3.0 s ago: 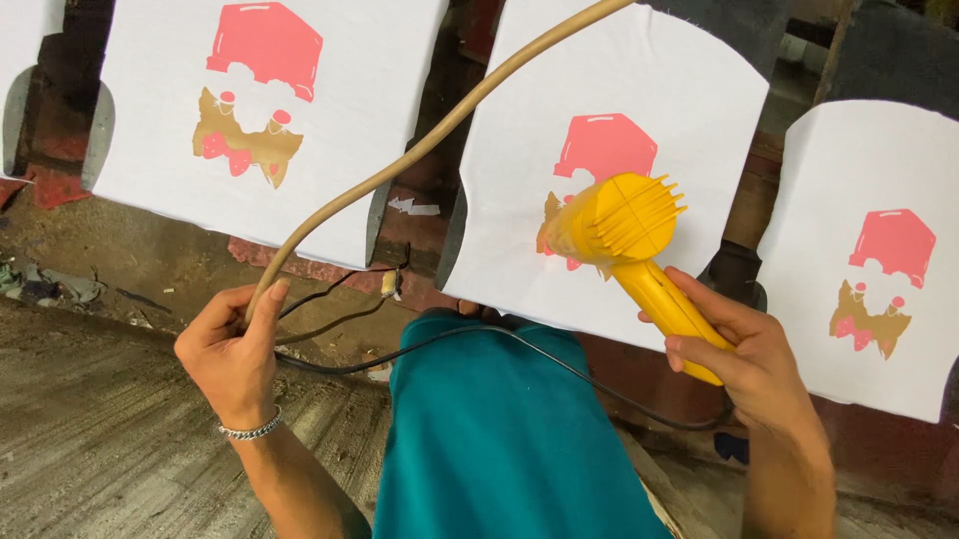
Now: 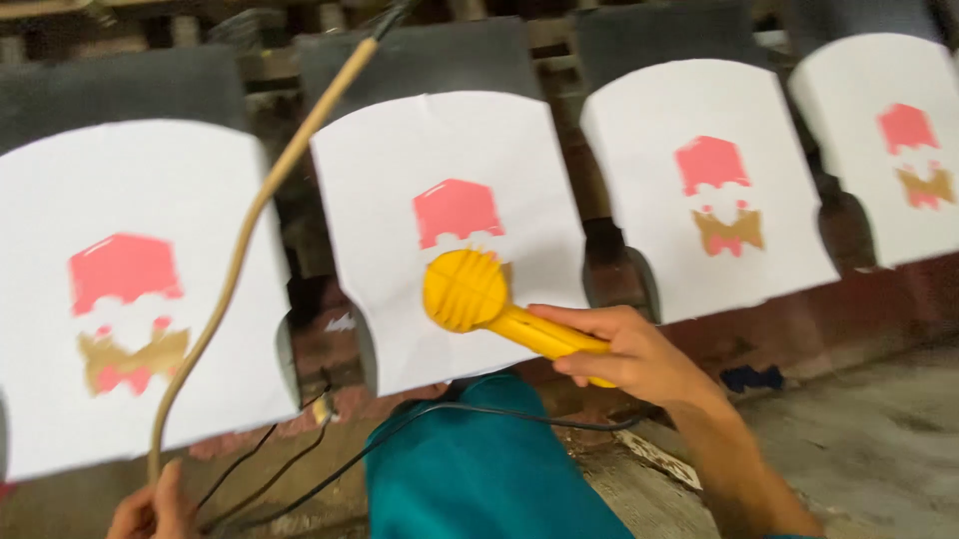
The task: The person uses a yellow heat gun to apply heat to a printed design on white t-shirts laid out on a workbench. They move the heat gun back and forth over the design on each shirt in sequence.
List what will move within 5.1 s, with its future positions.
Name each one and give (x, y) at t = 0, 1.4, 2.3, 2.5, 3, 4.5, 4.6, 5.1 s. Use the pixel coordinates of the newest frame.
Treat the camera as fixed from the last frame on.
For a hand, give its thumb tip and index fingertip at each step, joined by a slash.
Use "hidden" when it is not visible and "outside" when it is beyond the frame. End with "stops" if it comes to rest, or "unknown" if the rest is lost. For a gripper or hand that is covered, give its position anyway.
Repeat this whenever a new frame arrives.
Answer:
yellow heat gun: (494, 311) (531, 285) (553, 268) (558, 266) (545, 258) (574, 324) (555, 302) (480, 277)
tan power cable: hidden (279, 234) (283, 234) (276, 236) (293, 248) (283, 262) (284, 265) (288, 281)
right hand: (555, 364)/(530, 303) (586, 351)/(566, 297) (600, 329)/(589, 275) (603, 326)/(593, 271) (596, 318)/(583, 264) (636, 376)/(611, 321) (620, 363)/(597, 306) (541, 326)/(517, 277)

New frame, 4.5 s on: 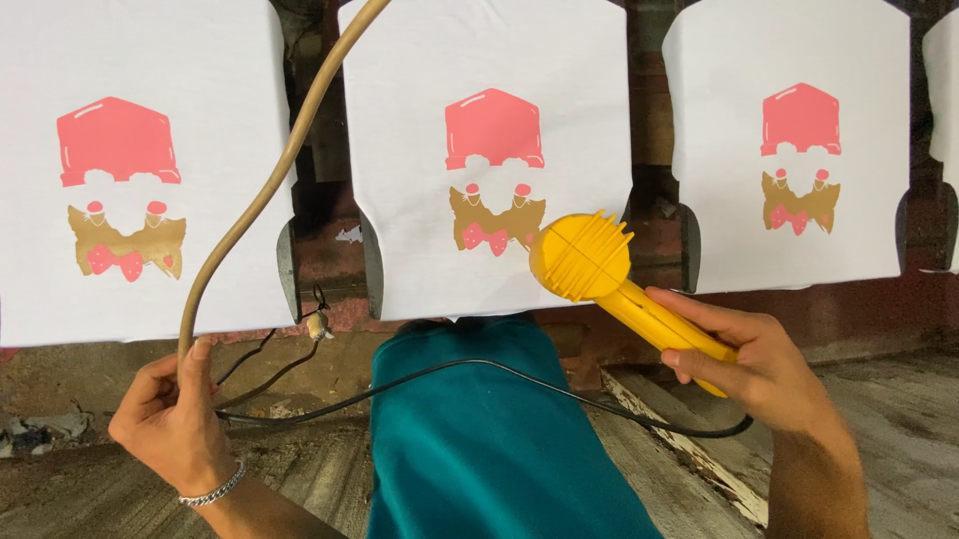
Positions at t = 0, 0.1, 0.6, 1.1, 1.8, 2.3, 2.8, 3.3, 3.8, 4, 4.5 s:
yellow heat gun: (607, 284) (590, 257) (509, 215) (516, 190) (503, 209) (148, 252) (22, 233) outside outside outside outside
tan power cable: (286, 162) (287, 165) (291, 184) (288, 193) (284, 183) (89, 150) outside outside outside outside outside
left hand: (202, 338)/(201, 355) (208, 338)/(206, 355) (195, 372)/(194, 390) (188, 410)/(188, 425) (152, 424)/(156, 432) outside outside outside outside outside outside
right hand: (666, 354)/(649, 288) (651, 337)/(638, 269) (570, 282)/(552, 222) (574, 260)/(556, 198) (574, 288)/(551, 216) (215, 316)/(201, 247) (62, 323)/(69, 254) (11, 332)/(28, 258) (4, 324)/(22, 247) outside/(17, 248) (11, 337)/(29, 263)

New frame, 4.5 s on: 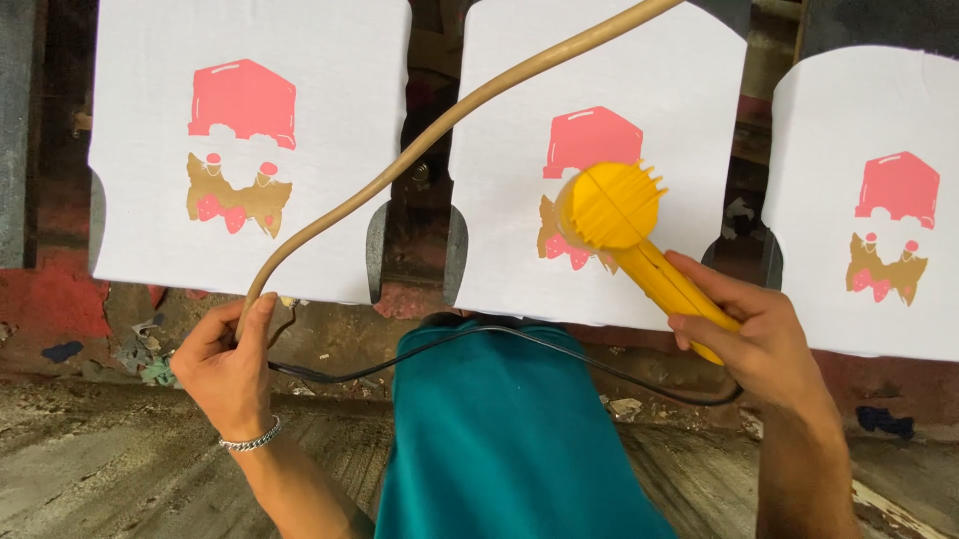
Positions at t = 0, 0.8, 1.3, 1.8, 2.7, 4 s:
yellow heat gun: (625, 244) (617, 253) (625, 284) (622, 263) (662, 282) (692, 246)
tan power cable: (435, 130) (460, 141) (455, 139) (455, 145) (444, 142) (442, 139)
left hand: (269, 293)/(264, 305) (293, 296)/(290, 300) (296, 290)/(293, 299) (305, 283)/(300, 291) (312, 275)/(306, 283) (311, 274)/(305, 282)
right hand: (671, 317)/(665, 254) (665, 337)/(658, 275) (675, 360)/(669, 296) (666, 349)/(665, 285) (702, 363)/(706, 301) (721, 334)/(733, 273)

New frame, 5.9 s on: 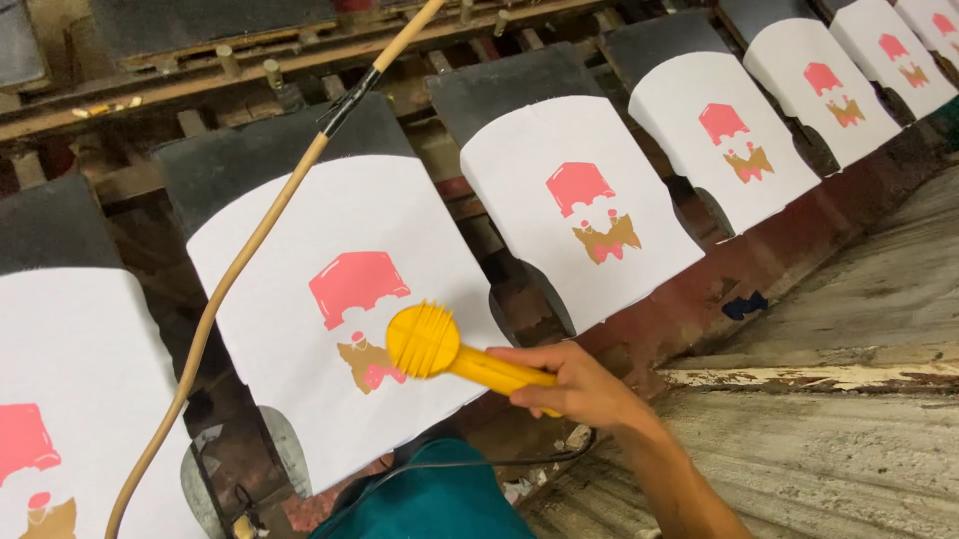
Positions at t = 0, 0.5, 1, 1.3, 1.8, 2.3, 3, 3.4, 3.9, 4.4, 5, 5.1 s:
yellow heat gun: (447, 355) (391, 355) (381, 368) (360, 325) (106, 487) outside outside outside outside outside outside outside
tan power cable: hidden hidden hidden (249, 348) (79, 459) outside outside outside outside outside outside outside
right hand: (513, 395)/(489, 347) (466, 400)/(438, 357) (457, 406)/(424, 364) (441, 384)/(408, 337) outside/(179, 459) outside outside outside outside outside outside outside

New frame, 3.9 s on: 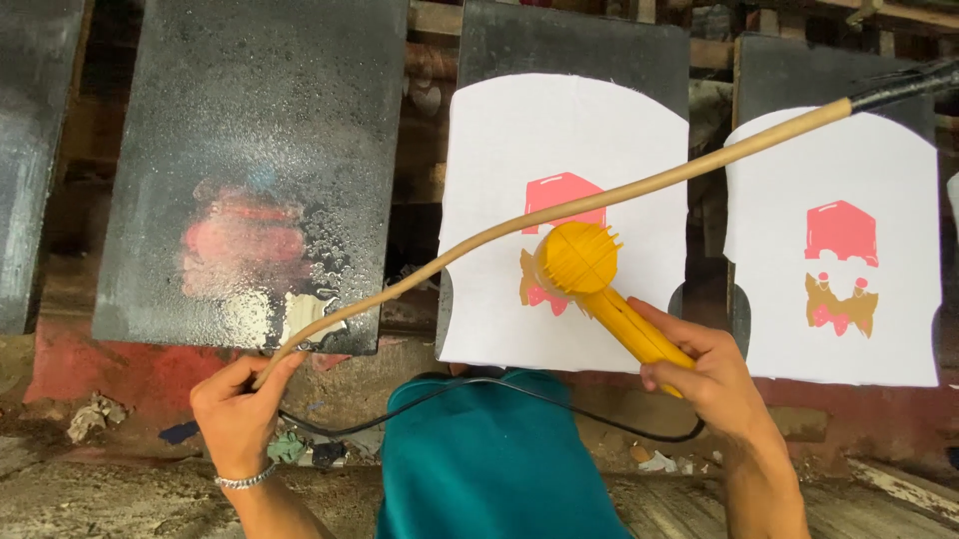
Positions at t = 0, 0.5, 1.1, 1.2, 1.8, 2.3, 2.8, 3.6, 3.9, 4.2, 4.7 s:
yellow heat gun: (593, 289) (583, 294) (579, 305) (593, 312) (591, 285) (621, 303) (631, 305) (646, 297) (657, 294) (659, 293) (661, 287)
tan power cable: (539, 217) (549, 197) (541, 196) (546, 202) (526, 201) (535, 206) (471, 198) (459, 201) (460, 202) (458, 202) (470, 207)
left hand: (301, 357)/(286, 384) (299, 342)/(281, 377) (297, 348)/(285, 372) (296, 347)/(283, 372) (292, 351)/(277, 378) (294, 350)/(282, 376) (280, 340)/(269, 363) (265, 347)/(254, 362) (265, 348)/(252, 366) (270, 346)/(259, 361) (276, 347)/(267, 363)
right hand: (645, 366)/(625, 302) (637, 381)/(617, 315) (636, 389)/(618, 325) (640, 394)/(627, 326) (635, 375)/(625, 311) (668, 388)/(654, 322) (666, 401)/(661, 330) (680, 389)/(680, 325) (690, 384)/(690, 320) stops

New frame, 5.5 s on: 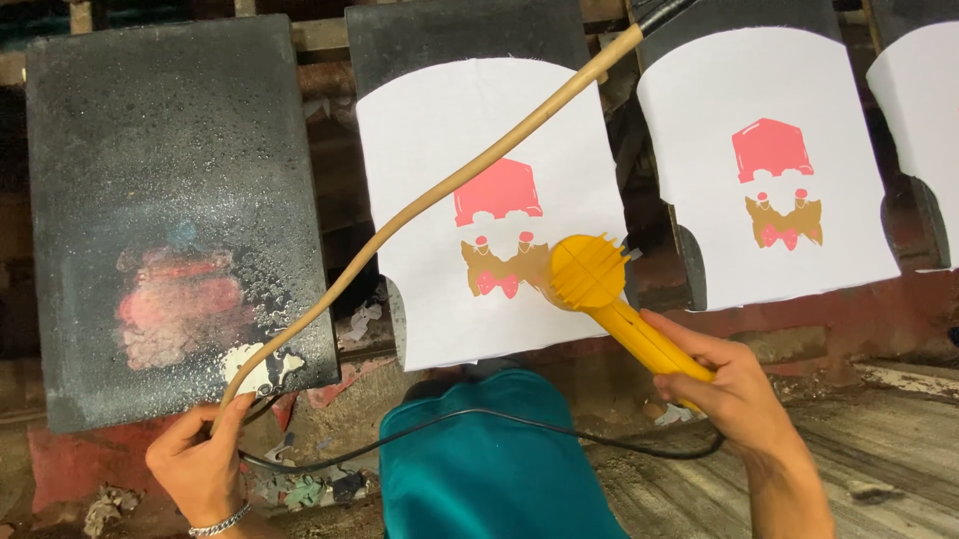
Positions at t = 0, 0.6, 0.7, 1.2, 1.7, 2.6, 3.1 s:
yellow heat gun: (605, 301) (592, 292) (604, 305) (597, 248) (511, 258) (585, 280) (525, 262)
tan power cable: (420, 204) (413, 203) (409, 196) (414, 189) (430, 211) (469, 211) (578, 288)
left hand: (247, 392)/(240, 412) (259, 382)/(253, 401) (256, 380)/(250, 399) (250, 380)/(245, 397) (245, 400)/(237, 432) (257, 412)/(250, 443) (374, 470)/(361, 505)
right hand: (657, 385)/(640, 316) (647, 377)/(631, 305) (661, 382)/(642, 310) (642, 336)/(636, 275) (567, 334)/(549, 271) (633, 358)/(622, 298) (589, 322)/(568, 269)

